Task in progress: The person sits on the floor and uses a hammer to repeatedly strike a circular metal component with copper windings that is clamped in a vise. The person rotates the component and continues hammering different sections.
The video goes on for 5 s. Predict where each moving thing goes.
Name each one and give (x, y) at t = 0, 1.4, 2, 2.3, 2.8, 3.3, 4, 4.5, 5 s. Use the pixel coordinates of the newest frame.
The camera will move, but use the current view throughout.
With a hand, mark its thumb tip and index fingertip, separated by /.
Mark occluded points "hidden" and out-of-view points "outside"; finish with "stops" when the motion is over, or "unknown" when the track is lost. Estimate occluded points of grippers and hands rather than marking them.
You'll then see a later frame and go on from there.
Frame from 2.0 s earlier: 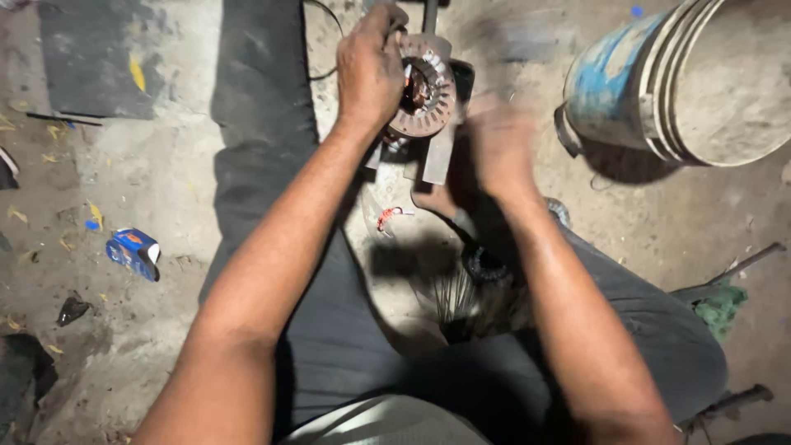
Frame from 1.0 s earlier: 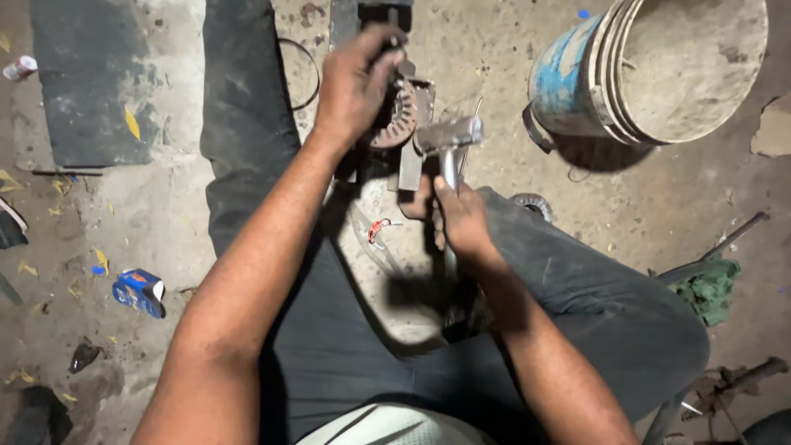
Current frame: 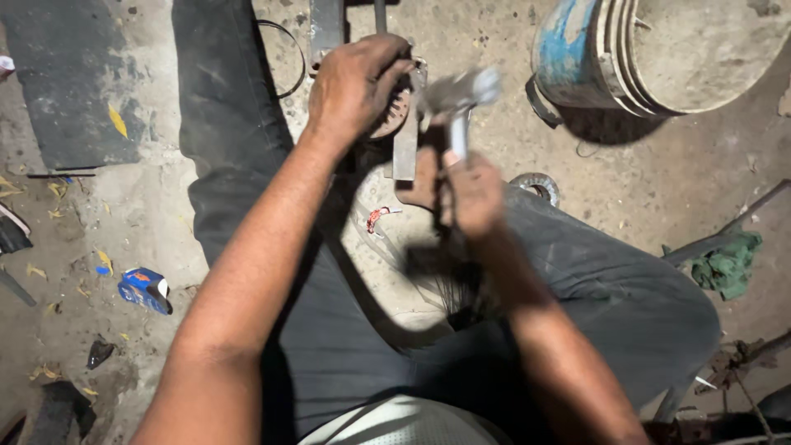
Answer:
steel hammer: (459, 119) (488, 54) (454, 108) (450, 105) (458, 65) (458, 78) (446, 109) (507, 53) (515, 48)
thin metal punch: (407, 52) (404, 53) (380, 32) (412, 67) (414, 63) (405, 50) (388, 30) (408, 37) (390, 34)
left hand: (412, 64)/(402, 46) (408, 75)/(401, 54) (386, 40)/(381, 36) (416, 79)/(406, 63) (414, 78)/(407, 57) (401, 55)/(395, 45) (401, 48)/(388, 34) (406, 61)/(401, 36) (395, 49)/(385, 32)
right hand: (450, 149)/(443, 167) (468, 108)/(460, 119) (442, 131)/(431, 157) (445, 131)/(436, 156) (448, 106)/(457, 121) (443, 130)/(432, 145) (437, 139)/(423, 164) (486, 109)/(475, 126) (492, 108)/(484, 120)

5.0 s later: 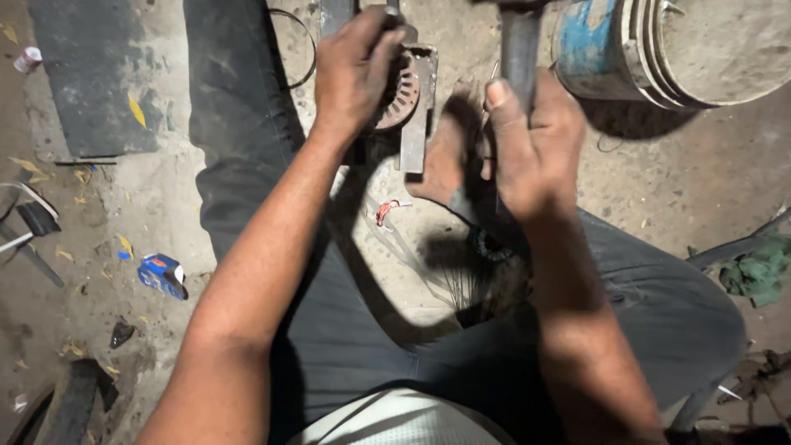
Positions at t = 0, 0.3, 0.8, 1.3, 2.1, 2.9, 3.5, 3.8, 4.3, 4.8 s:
steel hammer: (519, 31) (503, 45) (487, 41) (486, 52) (502, 38) (494, 49) (492, 54) (501, 46) (454, 37) (449, 40)
thin metal punch: (394, 21) (394, 24) (406, 23) (395, 24) (413, 36) (344, 20) (400, 19) (405, 18) (413, 33) (402, 40)
left hand: (399, 37)/(389, 20) (403, 43)/(395, 28) (407, 44)/(401, 23) (401, 39)/(393, 27) (412, 50)/(405, 30) (355, 28)/(340, 4) (411, 36)/(399, 17) (411, 39)/(398, 16) (413, 50)/(406, 31) (408, 50)/(404, 28)
right hand: (495, 96)/(488, 109) (482, 93)/(479, 117) (465, 91)/(469, 102) (467, 92)/(475, 114) (479, 87)/(483, 104) (477, 92)/(472, 116) (475, 100)/(474, 125) (480, 94)/(479, 120) (447, 80)/(457, 99) (444, 78)/(457, 97)

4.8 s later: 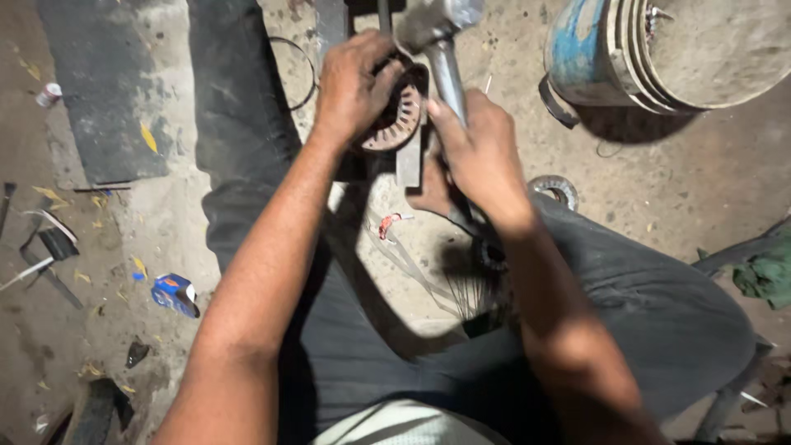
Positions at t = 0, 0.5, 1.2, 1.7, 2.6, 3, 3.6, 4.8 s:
steel hammer: (442, 56) (433, 70) (455, 98) (453, 100) (444, 52) (473, 50) (452, 103) (506, 57)
thin metal punch: (398, 56) (393, 67) (364, 37) (372, 30) (391, 41) (353, 30) (396, 51) (403, 45)
left hand: (405, 65)/(400, 44) (397, 72)/(401, 50) (387, 41)/(375, 39) (387, 41)/(378, 34) (394, 55)/(389, 40) (373, 35)/(368, 25) (407, 62)/(395, 49) (405, 67)/(397, 45)
right hand: (438, 92)/(453, 109) (427, 109)/(440, 124) (445, 124)/(441, 143) (441, 128)/(438, 155) (431, 93)/(450, 107) (457, 102)/(457, 120) (440, 131)/(437, 152) (481, 115)/(480, 127)

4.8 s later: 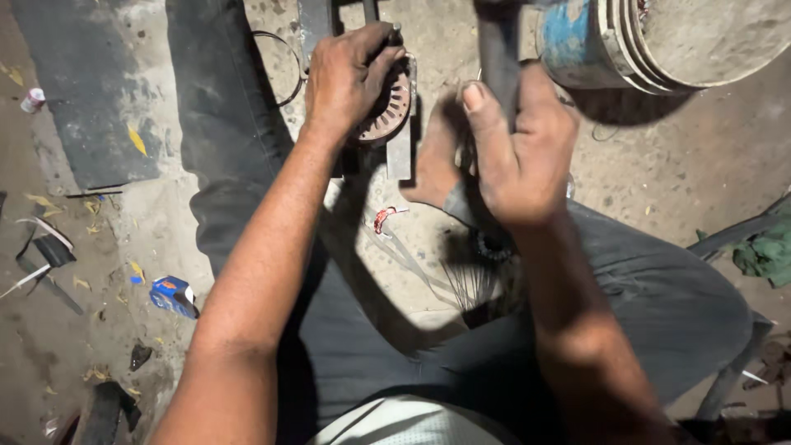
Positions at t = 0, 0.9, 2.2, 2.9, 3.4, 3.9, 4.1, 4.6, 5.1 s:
steel hammer: (498, 37) (448, 69) (463, 131) (469, 131) (517, 16) (510, 26) (507, 47) (481, 121) (496, 117)
rusty slotted stator ring: (379, 103) (379, 103) (379, 103) (379, 103) (379, 103) (379, 103) (379, 103) (379, 103) (327, 75)
thin metal punch: (395, 31) (378, 31) (352, 20) (383, 44) (402, 38) (354, 14) (383, 32) hidden hidden
left hand: (399, 53)/(389, 31) (383, 41)/(377, 24) (365, 27)/(368, 18) (395, 51)/(393, 33) (405, 54)/(397, 40) (381, 27)/(384, 14) (395, 35)/(398, 23) (395, 162)/(387, 139) (347, 103)/(335, 101)
right hand: (474, 100)/(475, 113) (441, 109)/(438, 131) (444, 143)/(445, 158) (451, 141)/(452, 152) (477, 92)/(496, 75) (482, 98)/(486, 95) (483, 105)/(484, 105) (480, 128)/(473, 145) (422, 111)/(432, 83)

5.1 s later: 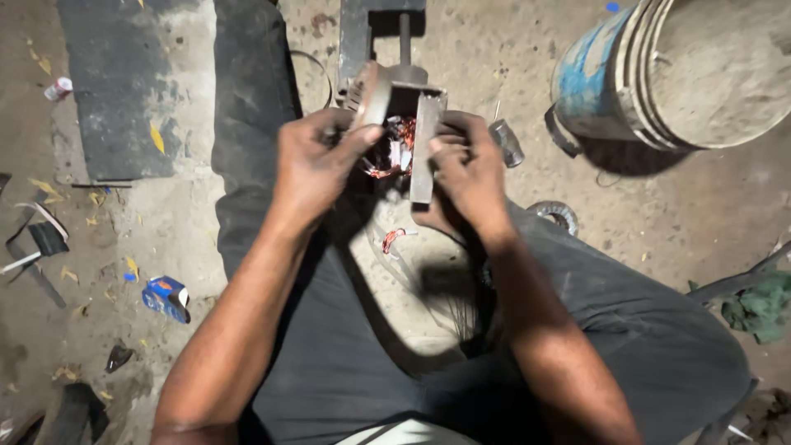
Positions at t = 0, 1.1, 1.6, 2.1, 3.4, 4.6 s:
rusty slotted stator ring: (367, 104) (390, 206) (368, 208) (336, 168) (365, 243) (723, 213)
left hand: (377, 130)/(364, 128) (362, 213)/(364, 227) (371, 209)/(373, 208) (355, 205)/(327, 194) (357, 246)/(366, 247) (406, 236)/(400, 230)
right hand: (437, 145)/(447, 122) (421, 270)/(439, 257) (378, 324)/(401, 290) (395, 285)/(416, 260) (419, 274)/(420, 250) outside

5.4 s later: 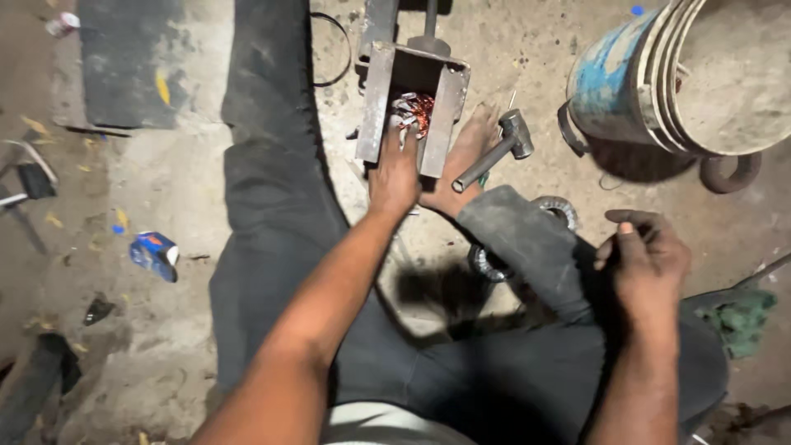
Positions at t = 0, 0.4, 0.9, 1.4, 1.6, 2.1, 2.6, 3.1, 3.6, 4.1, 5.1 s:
thin metal punch: (643, 232) (604, 226) (603, 227) (601, 221) (608, 215) (715, 240) (747, 281) (747, 248) (746, 248) (639, 219) (399, 155)
bunch of copper winding scraps: (414, 114) (422, 98) (433, 121) (426, 125) (416, 159) (588, 227) (713, 130) hidden hidden hidden (752, 87)
small copper wire scrap with white insulation: (416, 206) (416, 206) (416, 206) (416, 206) (416, 206) hidden hidden hidden (477, 238) hidden hidden
stator ring with white insulation: (552, 215) (552, 215) (552, 215) (552, 215) (552, 215) (552, 215) (552, 215) (552, 215) (552, 215) (552, 215) (581, 195)
left hand: (410, 162)/(412, 128) (424, 134)/(433, 93) (415, 142)/(436, 94) (423, 133)/(426, 110) (419, 167)/(413, 151) (560, 235)/(577, 210) (734, 129)/(723, 102) (396, 211)/(390, 202) (452, 241)/(450, 214) (635, 205)/(631, 169) (403, 140)/(398, 135)
right hand: (617, 224)/(607, 216) (579, 219)/(571, 216) (583, 217)/(575, 216) (582, 211)/(575, 209) (587, 207)/(579, 206) (707, 219)/(697, 215) (750, 255)/(743, 251) (729, 232)/(713, 219) (734, 232)/(721, 222) (688, 213)/(682, 209) (594, 197)/(618, 181)

